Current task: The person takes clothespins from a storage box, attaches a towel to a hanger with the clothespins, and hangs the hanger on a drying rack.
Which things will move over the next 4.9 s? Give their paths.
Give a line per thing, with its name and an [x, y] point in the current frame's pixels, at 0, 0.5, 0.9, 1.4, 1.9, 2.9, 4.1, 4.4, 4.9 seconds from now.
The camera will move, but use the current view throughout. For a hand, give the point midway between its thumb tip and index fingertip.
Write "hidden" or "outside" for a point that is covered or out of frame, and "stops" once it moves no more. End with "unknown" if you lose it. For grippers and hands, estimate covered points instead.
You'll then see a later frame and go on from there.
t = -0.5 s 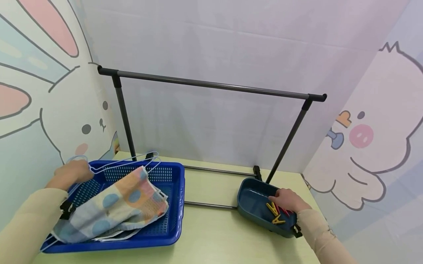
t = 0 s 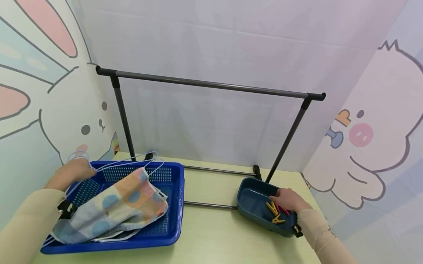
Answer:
light blue wire hanger: hidden hidden [100, 168] [104, 164] [105, 158] [115, 144] [124, 127] [132, 124] [143, 119]
pastel polka-dot towel: [116, 208] [115, 209] [115, 209] [117, 210] [117, 208] [126, 201] [132, 189] [136, 187] [145, 181]
right hand: [275, 203] [276, 204] [276, 204] [276, 205] [277, 204] [275, 206] [273, 210] stops

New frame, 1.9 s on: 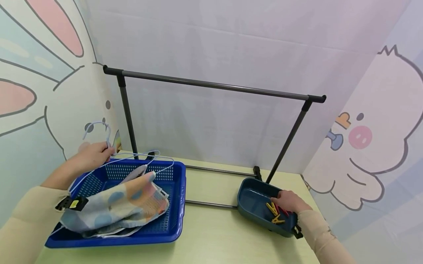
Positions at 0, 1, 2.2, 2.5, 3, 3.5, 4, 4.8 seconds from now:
light blue wire hanger: [110, 155] [120, 141] [129, 125] [137, 122] [148, 118] [156, 117] [162, 117] [167, 121]
pastel polka-dot towel: [121, 204] [129, 198] [136, 186] [140, 183] [149, 178] [155, 178] [158, 178] [164, 179]
yellow clothespin: [272, 208] [272, 208] [272, 208] [272, 208] [272, 208] [272, 208] [270, 209] [256, 186]
left hand: [108, 153] [119, 138] [130, 120] [138, 117] [150, 111] [159, 110] [166, 110] [170, 116]
right hand: [277, 204] [275, 206] [273, 210] [273, 211] [271, 211] [270, 211] [269, 209] [255, 187]

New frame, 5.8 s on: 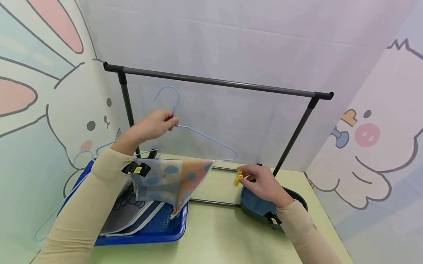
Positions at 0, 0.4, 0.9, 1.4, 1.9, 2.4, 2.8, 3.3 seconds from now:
light blue wire hanger: [173, 127] [174, 129] [174, 131] [175, 131] [176, 131] [177, 132] stops
yellow clothespin: [238, 177] [233, 171] [225, 167] [221, 164] [217, 161] [212, 162] [211, 164] [211, 166]
left hand: [175, 123] [176, 125] [176, 127] [177, 127] [178, 128] [178, 129] stops
right hand: [238, 178] [233, 171] [226, 169] [224, 166] [218, 164] [212, 164] stops

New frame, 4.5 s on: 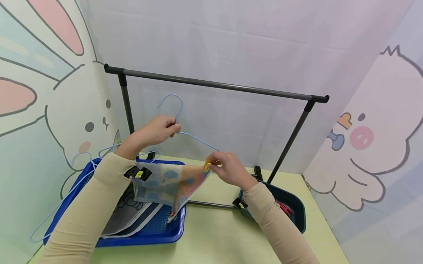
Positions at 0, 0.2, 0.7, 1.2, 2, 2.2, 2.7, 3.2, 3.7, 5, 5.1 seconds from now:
light blue wire hanger: [176, 134] [175, 134] [176, 134] [179, 133] [182, 132] [182, 131] [185, 131] [188, 129] [190, 126] [197, 118] [198, 117]
pastel polka-dot towel: [169, 186] [169, 186] [170, 184] [171, 184] [172, 182] [171, 182] [172, 181] [172, 180] [174, 178] [184, 175] [185, 175]
yellow clothespin: [208, 166] [207, 163] [209, 162] [210, 161] [210, 160] [209, 160] [211, 159] [212, 159] [213, 156] [223, 149] [224, 148]
left hand: [176, 131] [175, 131] [177, 132] [179, 130] [183, 129] [183, 129] [187, 128] [189, 127] [190, 123] [199, 113] [201, 113]
right hand: [206, 166] [206, 164] [215, 164] [247, 182] [267, 191] [269, 193] [278, 199] [283, 205] [283, 209] [272, 208] [272, 208]

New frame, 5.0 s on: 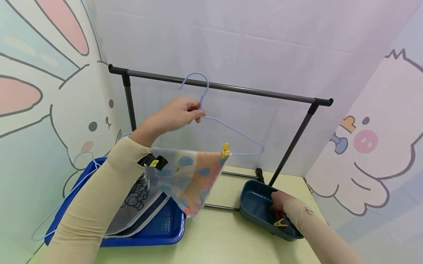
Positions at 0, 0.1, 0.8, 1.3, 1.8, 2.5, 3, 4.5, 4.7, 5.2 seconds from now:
light blue wire hanger: [200, 119] [201, 118] [211, 120] [209, 125] [206, 130] [204, 137] [205, 136] [215, 132] [215, 133] [218, 136]
pastel polka-dot towel: [186, 176] [187, 176] [197, 181] [197, 183] [196, 185] [196, 187] [196, 186] [198, 185] [198, 186] [199, 188]
yellow clothespin: [225, 150] [227, 150] [237, 151] [235, 155] [233, 157] [230, 161] [230, 160] [233, 160] stops
red clothespin: [278, 211] [278, 211] [278, 211] [279, 211] [274, 204] [270, 198] [263, 196] [240, 192] [238, 192] [228, 189]
left hand: [202, 115] [204, 114] [214, 117] [212, 122] [209, 127] [207, 134] [206, 136] [216, 130] [216, 132] [219, 136]
right hand: [274, 210] [274, 211] [277, 212] [277, 212] [271, 205] [268, 201] [264, 202] [241, 197] [239, 196] [228, 192]

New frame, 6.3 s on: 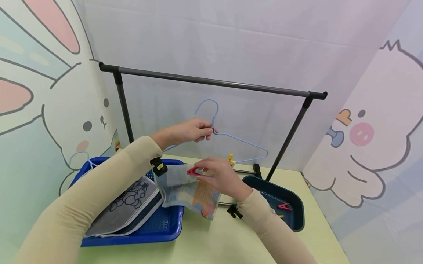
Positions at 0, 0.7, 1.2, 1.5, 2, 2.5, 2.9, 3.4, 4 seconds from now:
light blue wire hanger: [213, 135] [212, 136] [216, 134] [217, 135] [218, 134] [219, 133] [226, 128] [231, 125] [234, 129]
pastel polka-dot towel: [189, 188] [189, 190] [189, 190] [189, 191] [189, 191] [190, 191] [196, 191] [202, 189] [202, 190]
yellow clothespin: [231, 159] [229, 161] [231, 161] [231, 161] [231, 160] [233, 159] [242, 155] [250, 153] [250, 159]
red clothespin: [194, 172] [186, 172] [182, 168] [178, 167] [175, 165] [177, 168] [183, 165] [193, 166] [192, 167]
left hand: [214, 134] [213, 135] [217, 133] [218, 133] [219, 132] [220, 130] [227, 125] [233, 123] [236, 126]
right hand: [194, 175] [185, 175] [181, 169] [176, 169] [171, 167] [173, 170] [180, 167] [191, 169] [191, 167]

